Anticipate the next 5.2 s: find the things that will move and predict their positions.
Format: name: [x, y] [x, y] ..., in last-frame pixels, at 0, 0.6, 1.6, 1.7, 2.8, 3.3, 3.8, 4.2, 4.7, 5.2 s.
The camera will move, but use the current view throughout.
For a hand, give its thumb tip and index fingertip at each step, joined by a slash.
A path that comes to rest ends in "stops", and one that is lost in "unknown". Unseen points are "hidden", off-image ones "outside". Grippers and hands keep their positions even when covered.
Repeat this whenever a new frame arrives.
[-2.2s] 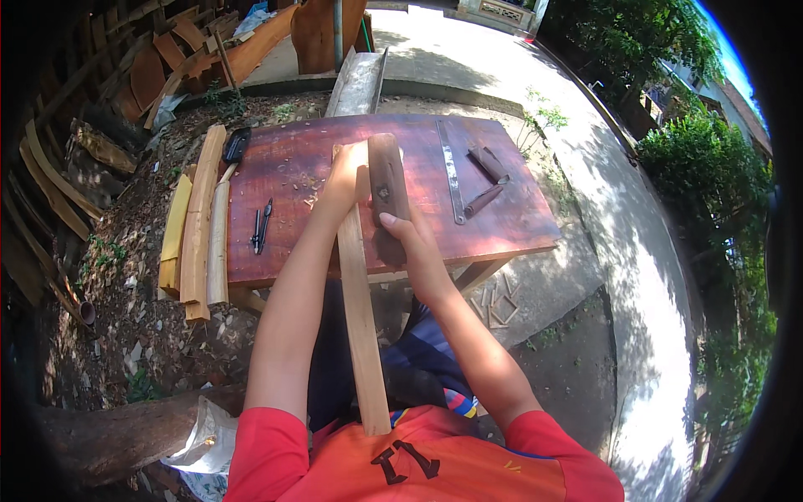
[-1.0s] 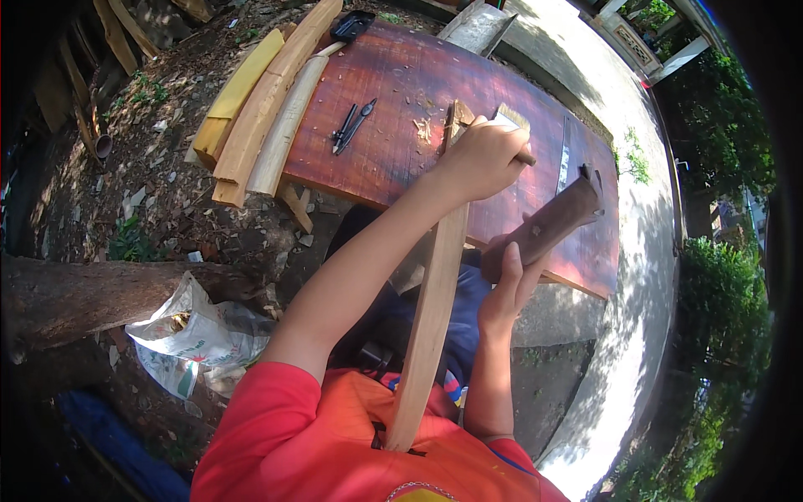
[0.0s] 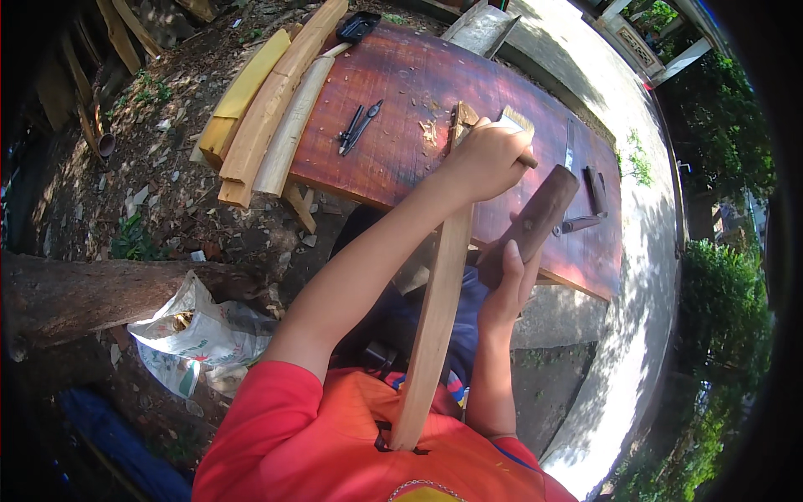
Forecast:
dark wooden mallet block: [533, 223] [551, 234] [524, 213] [529, 213] [552, 225] [520, 210] [518, 206] [542, 211] hidden hidden
left hand: [527, 160]/[523, 157] [527, 163]/[525, 161] [528, 157]/[521, 155] [527, 156]/[520, 154] [536, 156]/[531, 151] [530, 153]/[523, 154] [525, 151]/[522, 153] [520, 154]/[525, 148] [521, 152]/[509, 154] [525, 150]/[506, 153]
right hand: [510, 244]/[520, 216] [529, 249]/[536, 220] [527, 240]/[538, 211] [517, 237]/[525, 209] [532, 246]/[543, 217] [499, 240]/[511, 215] [494, 235]/[507, 216] [524, 241]/[529, 210] unknown

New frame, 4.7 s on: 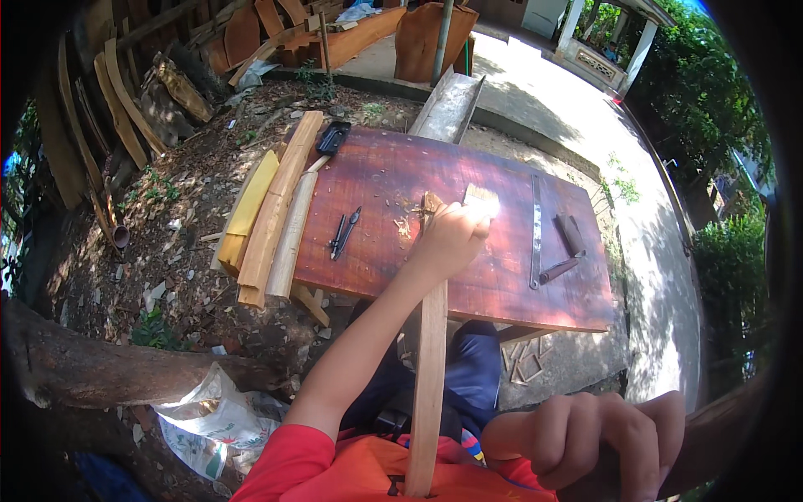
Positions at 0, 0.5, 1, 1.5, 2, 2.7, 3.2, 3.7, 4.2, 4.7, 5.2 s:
dark wooden mallet block: [690, 449] [698, 453] [695, 452] [688, 455] [680, 447] [612, 352] [598, 345] [597, 334] [591, 323] [581, 322] [483, 268]
wood-handled chisel: [478, 230] [479, 231] [479, 230] [477, 229] [482, 235] [488, 229] [491, 230] [489, 225] [487, 221] [482, 214] [487, 219]
left hand: [486, 227]/[476, 231] [488, 224]/[474, 231] [489, 225]/[475, 232] [488, 223]/[473, 231] [490, 229]/[481, 231] [493, 226]/[489, 224] [494, 227]/[495, 215] [496, 223]/[488, 220] [494, 215]/[487, 215] [491, 209]/[479, 204] [486, 206]/[472, 204]
right hand: [663, 501]/[659, 486] outside/[669, 493] outside/[665, 495] outside/[653, 501] outside/[644, 489] [575, 421]/[595, 328] [564, 412]/[571, 326] [564, 391]/[577, 301] [564, 367]/[566, 299] [553, 367]/[559, 298] [477, 296]/[490, 272]

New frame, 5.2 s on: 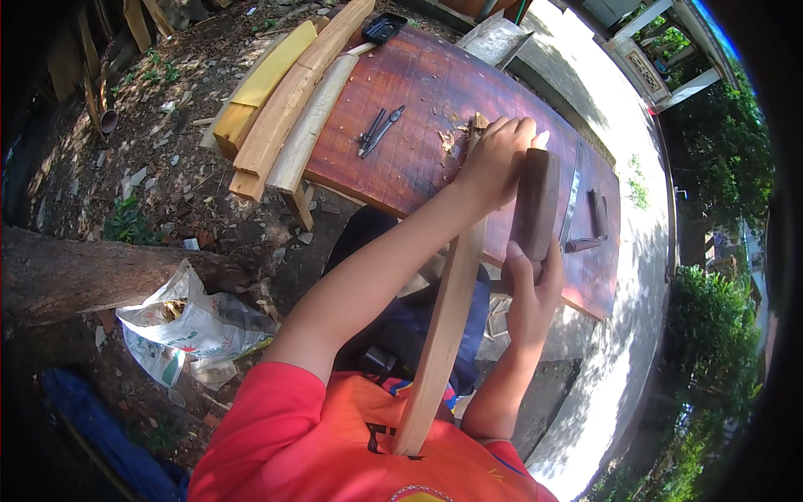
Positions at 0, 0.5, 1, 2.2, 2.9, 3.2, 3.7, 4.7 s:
dark wooden mallet block: [533, 216] [560, 226] [567, 232] [563, 238] [550, 218] [548, 217] [546, 216] [560, 229]
left hand: [544, 152]/[530, 143] [553, 167]/[545, 163] [556, 176]/[546, 170] [553, 165]/[546, 161] [549, 172]/[546, 165] [556, 166]/[547, 161] [555, 167]/[547, 157] [552, 168]/[546, 166]
right hand: [520, 243]/[537, 222] [538, 257]/[546, 235] [549, 260]/[559, 225] [527, 248]/[541, 231] [532, 235]/[541, 217] [541, 233]/[538, 211] [535, 230]/[537, 211] [535, 244]/[545, 223]

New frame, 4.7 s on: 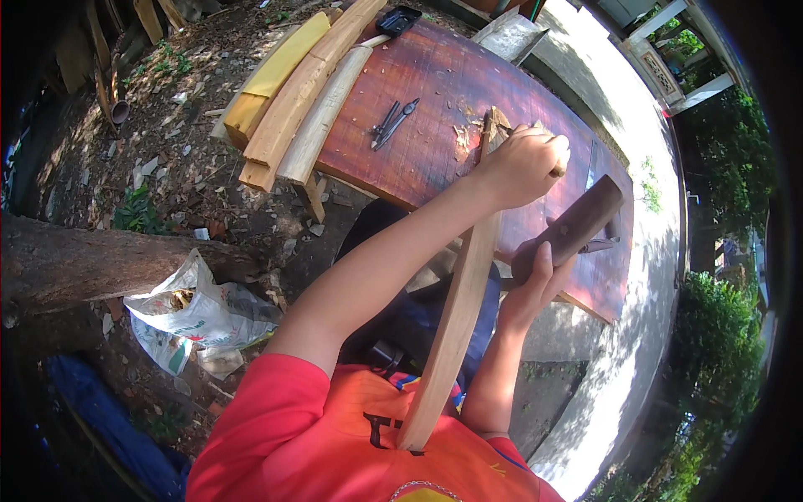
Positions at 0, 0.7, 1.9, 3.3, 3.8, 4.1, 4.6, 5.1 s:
dark wooden mallet block: [571, 227] [547, 214] [569, 228] [537, 231] [559, 245] [563, 250] [556, 249] [556, 244]
left hand: [564, 165]/[559, 163] [559, 163]/[554, 164] [558, 167]/[554, 159] [554, 180]/[557, 166] [565, 178]/[562, 170] [562, 169]/[565, 164] [562, 160]/[563, 156] [561, 155]/[562, 155]
right hand: [545, 242]/[557, 220] [535, 233]/[542, 210] [543, 243]/[548, 219] [527, 253]/[511, 227] [555, 266]/[536, 234] [559, 270]/[540, 237] [550, 270]/[532, 234] [550, 268]/[534, 231]

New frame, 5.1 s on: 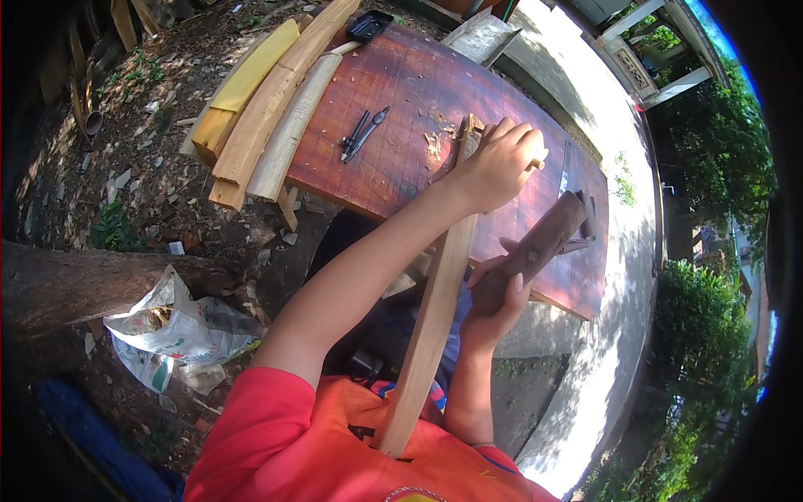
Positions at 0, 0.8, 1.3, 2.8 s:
dark wooden mallet block: [532, 251] [590, 277] [565, 226] [543, 202]
wood-handled chisel: [536, 163] [534, 152] [536, 163] [530, 147]
left hand: [536, 160]/[538, 160] [539, 153]/[534, 146] [538, 165]/[538, 156] [533, 150]/[532, 139]
right hand: [527, 275]/[510, 238] [573, 289]/[561, 244] [550, 245]/[545, 218] [533, 233]/[540, 209]

